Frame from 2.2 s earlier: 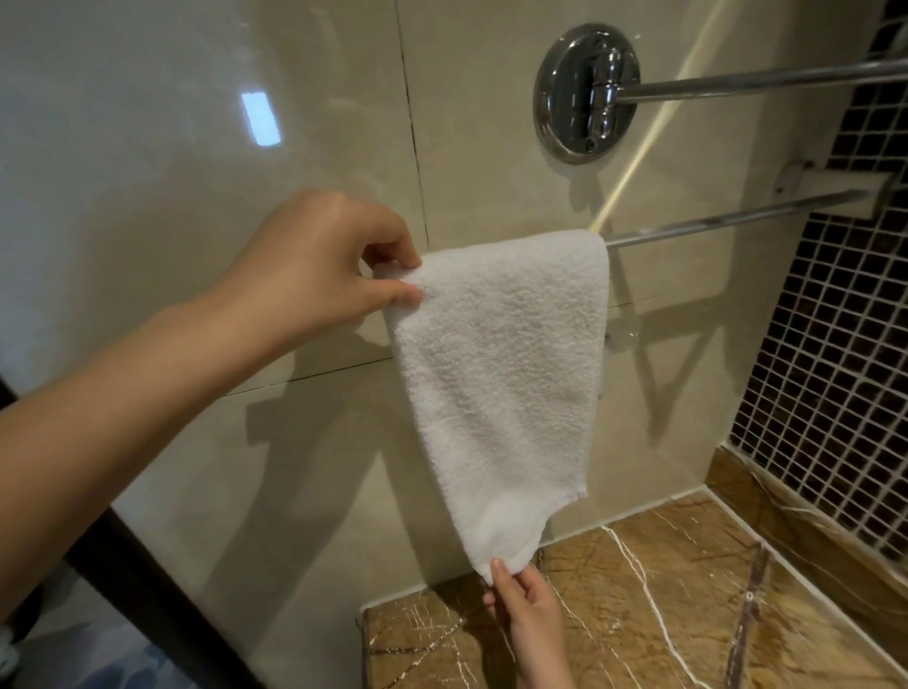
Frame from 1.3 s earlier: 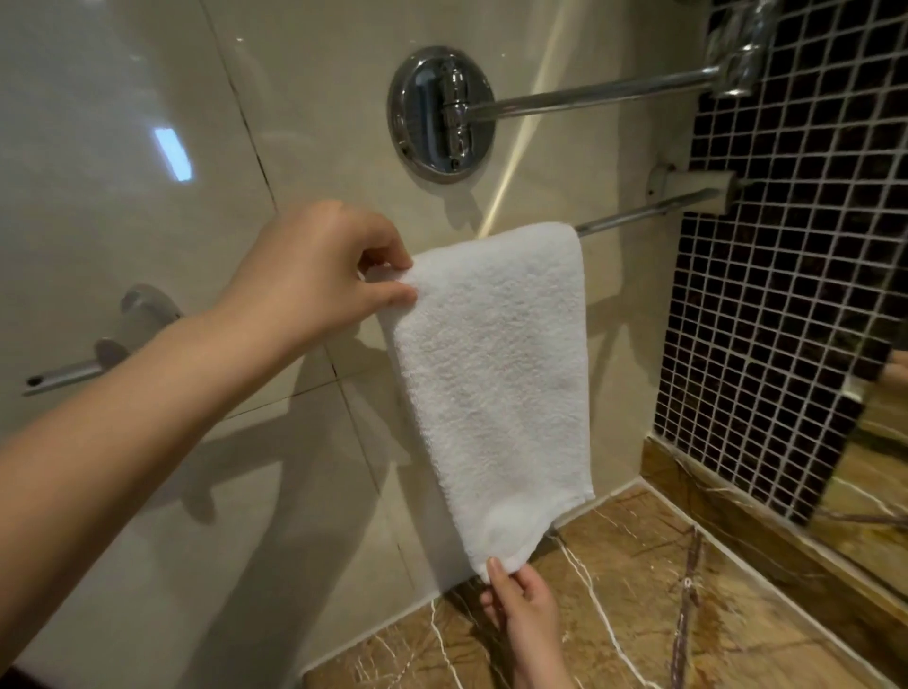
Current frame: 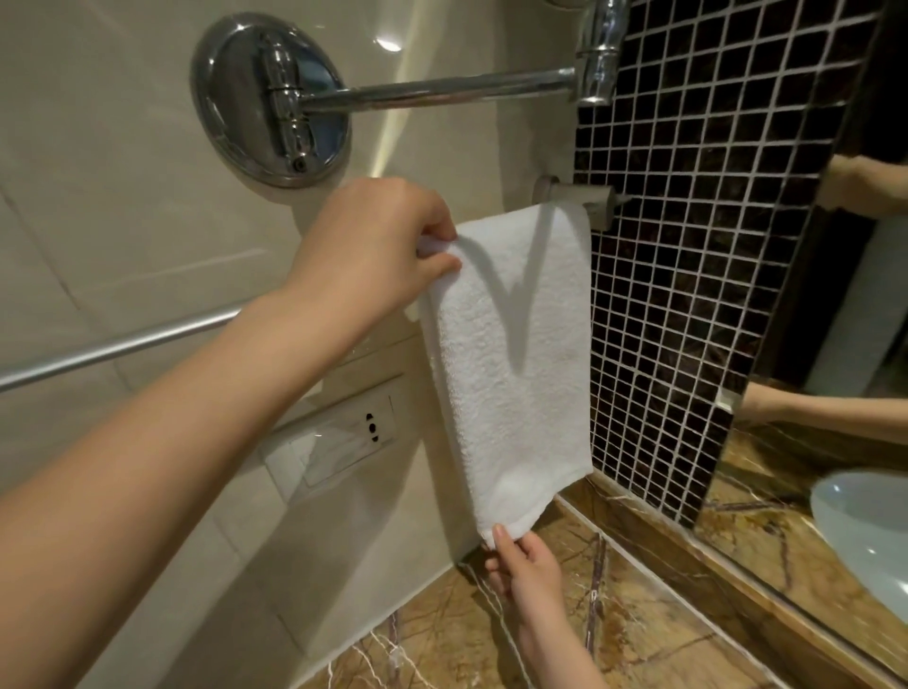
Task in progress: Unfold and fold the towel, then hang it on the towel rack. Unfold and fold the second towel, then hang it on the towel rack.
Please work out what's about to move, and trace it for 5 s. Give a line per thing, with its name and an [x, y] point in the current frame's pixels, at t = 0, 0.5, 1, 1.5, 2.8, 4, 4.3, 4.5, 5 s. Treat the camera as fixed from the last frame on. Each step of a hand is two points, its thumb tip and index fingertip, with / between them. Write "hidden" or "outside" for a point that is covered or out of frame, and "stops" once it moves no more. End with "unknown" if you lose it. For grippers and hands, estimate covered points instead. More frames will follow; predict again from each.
white hand towel: [514, 362] [527, 356] [536, 351] [554, 361] stops
left hand: [464, 245]/[457, 223] [474, 236]/[474, 217] [484, 238]/[478, 213] [464, 404]/[457, 276] unknown
right hand: [492, 531]/[486, 542] [501, 518]/[494, 523] [500, 529]/[494, 546] [555, 392]/[614, 301] unknown

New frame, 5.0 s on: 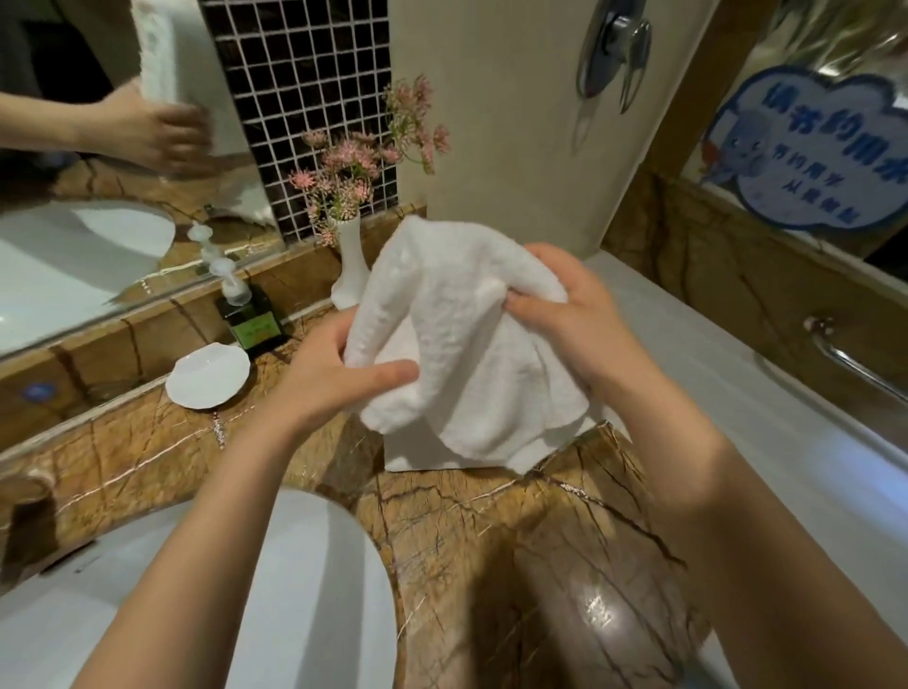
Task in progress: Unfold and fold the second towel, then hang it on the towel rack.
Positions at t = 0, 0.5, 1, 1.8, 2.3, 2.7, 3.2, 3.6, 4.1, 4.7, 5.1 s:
white hand towel: [468, 341] [414, 401] outside outside outside outside outside outside outside outside outside
left hand: [415, 361]/[418, 316] [316, 421]/[302, 361] outside outside outside outside outside outside outside outside outside
right hand: [500, 292]/[496, 267] [447, 356]/[441, 340] outside/[237, 667] outside outside outside outside outside outside outside outside

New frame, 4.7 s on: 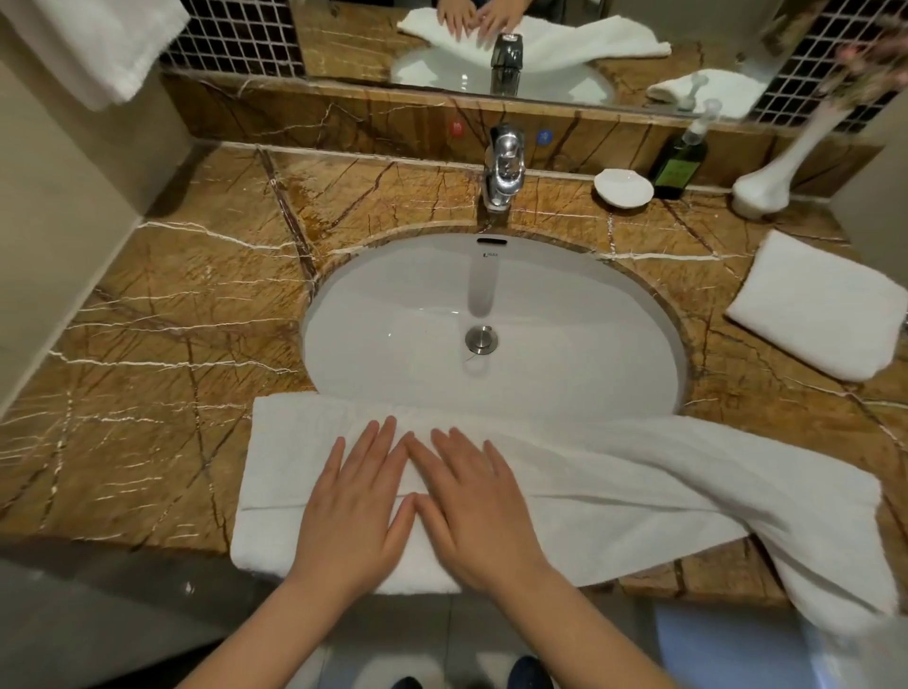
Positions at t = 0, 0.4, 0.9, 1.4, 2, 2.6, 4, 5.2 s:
white hand towel: [553, 504] [547, 503] [463, 494] [449, 490] [480, 489] [513, 489] [560, 482] [568, 483]
left hand: [413, 490]/[403, 442] [377, 499]/[381, 438] [286, 490]/[298, 434] [530, 525]/[542, 482] [552, 542]/[567, 500] [630, 507]/[636, 486] [664, 552]/[666, 545] [552, 511]/[565, 472]
right hand: [421, 487]/[417, 431] [430, 492]/[430, 455] [498, 496]/[497, 462] [728, 470]/[748, 443] [759, 439]/[764, 409] [733, 525]/[733, 494] [793, 570]/[783, 557] [694, 491]/[679, 437]

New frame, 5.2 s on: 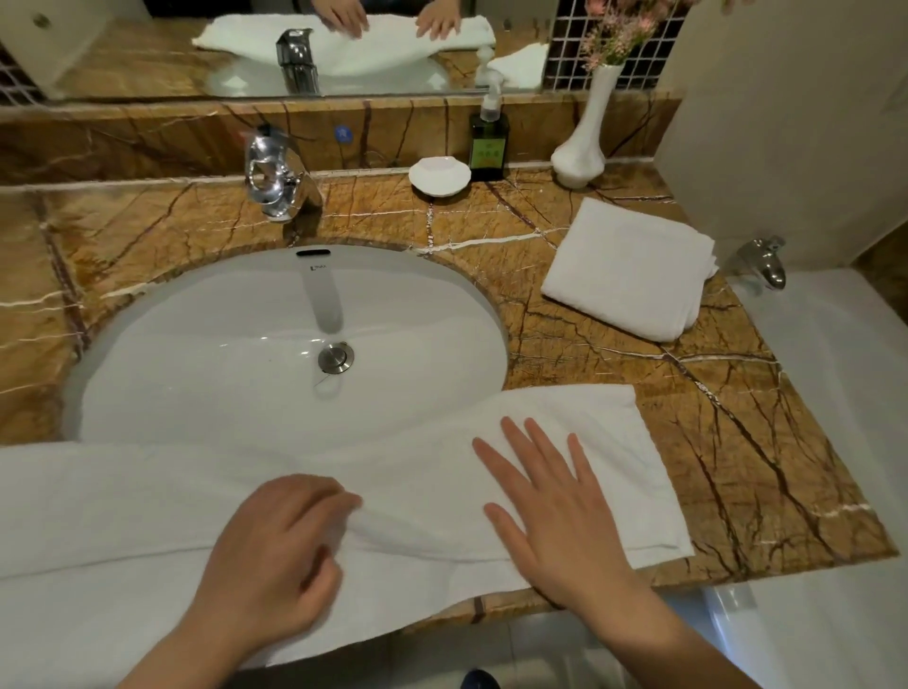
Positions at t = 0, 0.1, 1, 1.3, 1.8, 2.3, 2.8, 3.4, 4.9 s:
white hand towel: [348, 519] [336, 531] [283, 556] [302, 550] [298, 543] [310, 548] [274, 554] [254, 551] [222, 556]
left hand: [329, 555]/[354, 503] [317, 547]/[325, 496] [170, 521]/[182, 500] [199, 653]/[206, 625] [122, 617]/[154, 550] [37, 581]/[57, 560] outside outside [0, 572]/outside
right hand: [489, 497]/[480, 438] [493, 495]/[484, 435] [379, 535]/[357, 509] [381, 629]/[371, 612] [410, 546]/[439, 470] [98, 656]/[105, 611] [112, 649]/[90, 639] [92, 611]/[84, 608] [234, 532]/[280, 463]

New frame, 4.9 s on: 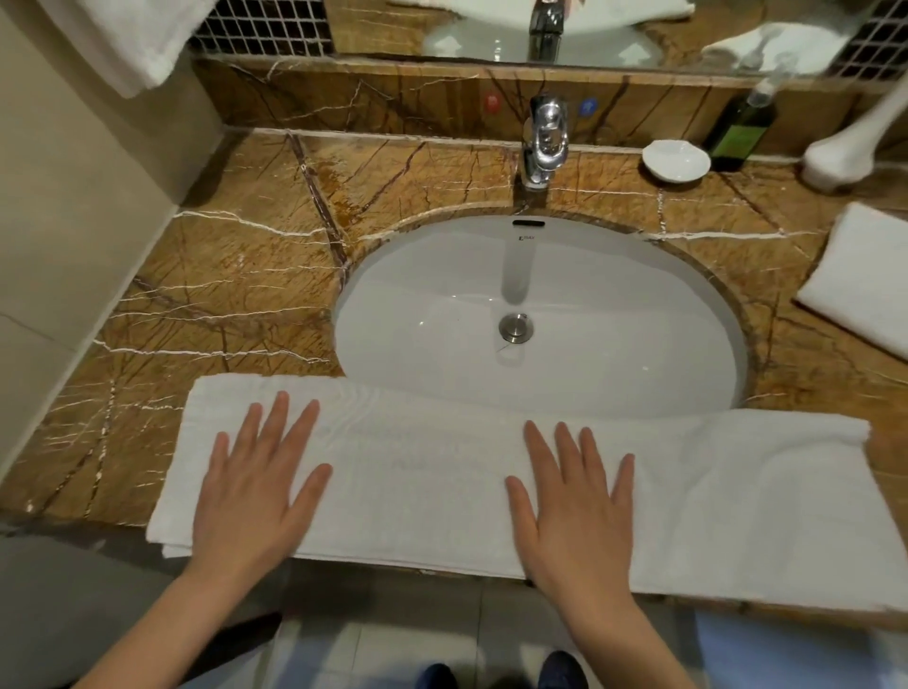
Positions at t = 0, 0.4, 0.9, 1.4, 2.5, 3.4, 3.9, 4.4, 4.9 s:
white hand towel: [497, 490] [541, 493] [557, 495] [607, 498] [579, 503] [537, 514] [552, 506] [565, 502] [653, 455]
left hand: [322, 460]/[308, 401] [518, 464]/[511, 408] [595, 483]/[572, 424] [755, 513]/[743, 452] [383, 439]/[364, 395] [460, 476]/[437, 424] [551, 561]/[492, 578] [532, 569]/[552, 608] [515, 487]/[466, 470]
right hand: [520, 472]/[536, 418] [632, 449]/[626, 408] [706, 459]/[701, 407] [802, 467]/[794, 412] [736, 487]/[731, 429] [557, 474]/[551, 424] [547, 432]/[562, 435] [557, 442]/[577, 384] [559, 305]/[590, 312]

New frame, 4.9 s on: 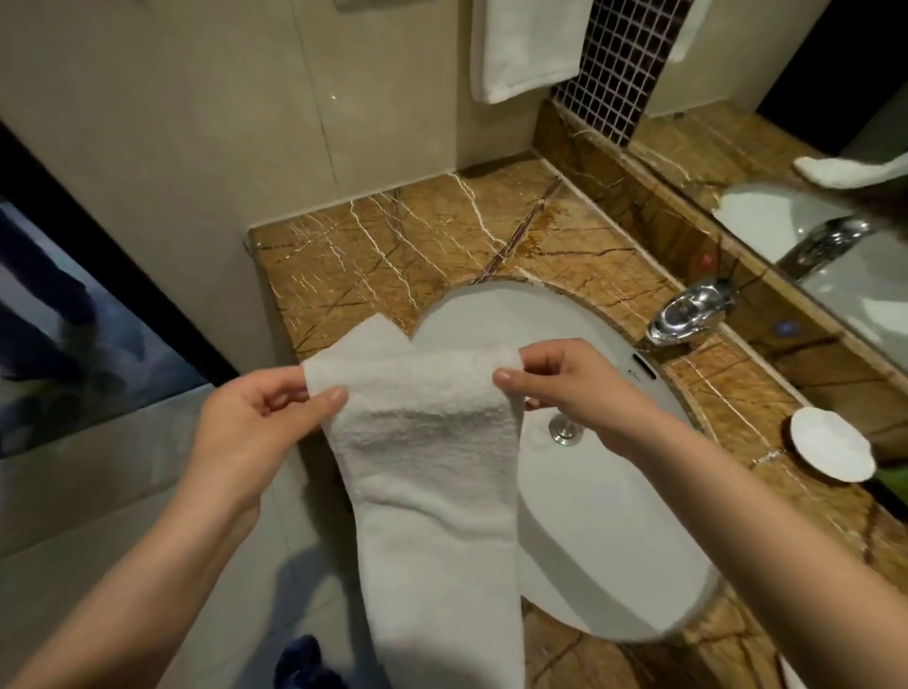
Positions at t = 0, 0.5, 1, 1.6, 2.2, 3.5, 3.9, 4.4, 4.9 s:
white hand towel: [433, 490] [427, 271] [433, 82] outside outside outside outside outside outside
left hand: [347, 397]/[341, 369] [312, 164]/[306, 114] outside outside outside unknown
right hand: [493, 374]/[514, 402] [540, 160]/[530, 186] outside outside outside unknown

